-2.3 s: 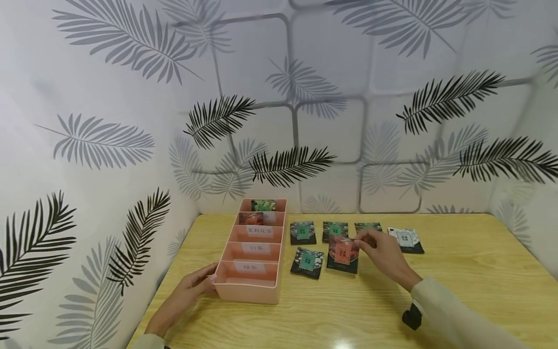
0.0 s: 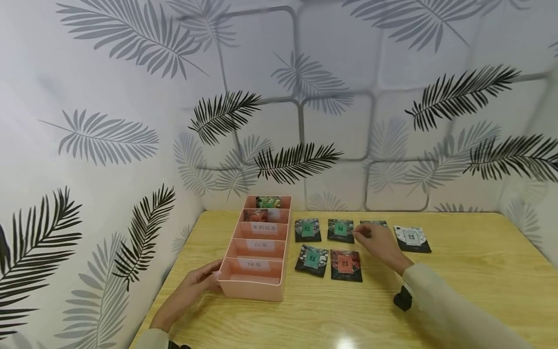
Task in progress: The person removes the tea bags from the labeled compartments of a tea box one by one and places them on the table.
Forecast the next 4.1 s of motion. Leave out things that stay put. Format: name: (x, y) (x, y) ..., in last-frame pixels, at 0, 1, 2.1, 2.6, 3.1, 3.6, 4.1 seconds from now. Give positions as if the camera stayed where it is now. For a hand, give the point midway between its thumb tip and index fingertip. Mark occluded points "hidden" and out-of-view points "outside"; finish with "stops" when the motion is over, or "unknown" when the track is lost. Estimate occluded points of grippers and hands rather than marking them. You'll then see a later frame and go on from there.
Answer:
right hand: (348, 228) (313, 217) (276, 210) (269, 209) (267, 210) (265, 209) (261, 211)

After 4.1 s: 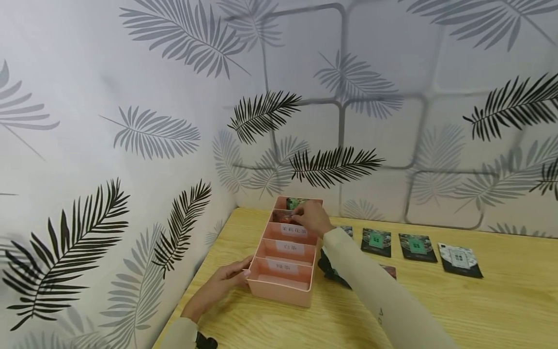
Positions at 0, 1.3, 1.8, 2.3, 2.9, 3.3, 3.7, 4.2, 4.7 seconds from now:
red tea bag: (285, 216) (298, 211) (306, 209) (318, 213) (333, 222) (343, 227) (357, 234) (375, 245) (392, 257)
right hand: (292, 213) (307, 200) (316, 198) (328, 201) (341, 209) (351, 214) (365, 220) (381, 230) (398, 238)

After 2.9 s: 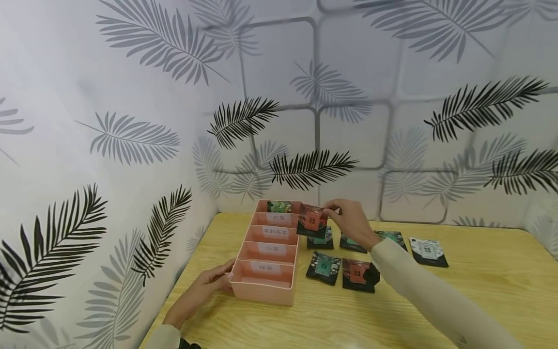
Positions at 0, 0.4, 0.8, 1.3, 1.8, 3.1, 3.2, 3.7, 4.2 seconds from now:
red tea bag: (312, 221) (321, 225) (335, 231) (352, 241) (368, 251) (397, 275) (397, 275) (398, 276) (401, 279)
right hand: (320, 208) (329, 212) (342, 218) (357, 226) (373, 233) (399, 254) (399, 255) stops

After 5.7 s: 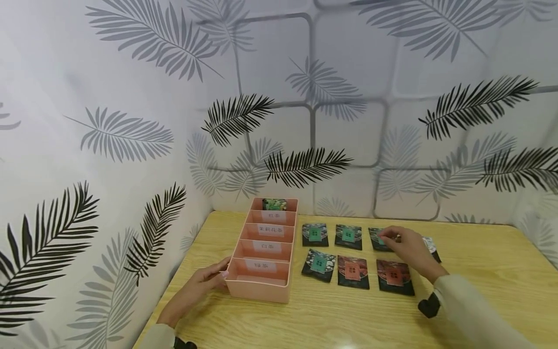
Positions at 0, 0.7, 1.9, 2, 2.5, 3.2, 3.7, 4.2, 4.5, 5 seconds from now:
light green tea bag: (275, 205) (275, 205) (275, 205) (275, 205) (275, 205) (275, 204) (276, 203) (280, 202) (283, 200) (288, 195)
right hand: (372, 232) (343, 220) (296, 207) (293, 206) (287, 202) (283, 200) (281, 203) (287, 197) (288, 194) (297, 187)

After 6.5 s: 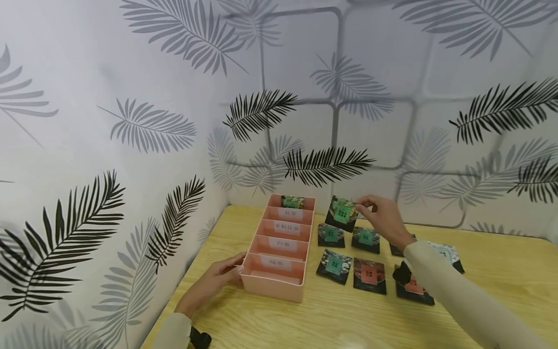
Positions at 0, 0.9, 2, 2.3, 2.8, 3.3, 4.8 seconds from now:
light green tea bag: (343, 213) (372, 235) (423, 262) (441, 271) (459, 284) (462, 293) (458, 296)
right hand: (350, 203) (377, 223) (425, 242) (440, 250) (455, 260) (454, 267) (447, 257)

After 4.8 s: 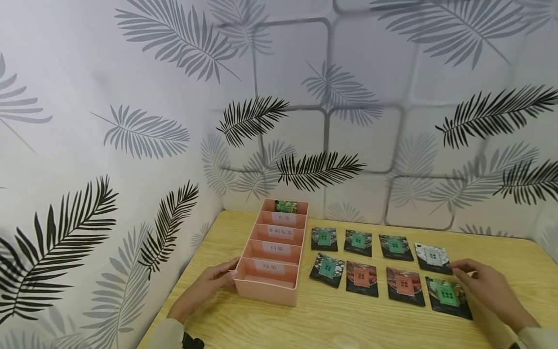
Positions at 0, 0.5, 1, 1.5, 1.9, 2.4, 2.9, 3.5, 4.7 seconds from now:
right hand: (437, 258) (420, 251) (398, 242) (380, 234) (364, 227) (344, 219) (325, 212) (307, 208) (298, 199)

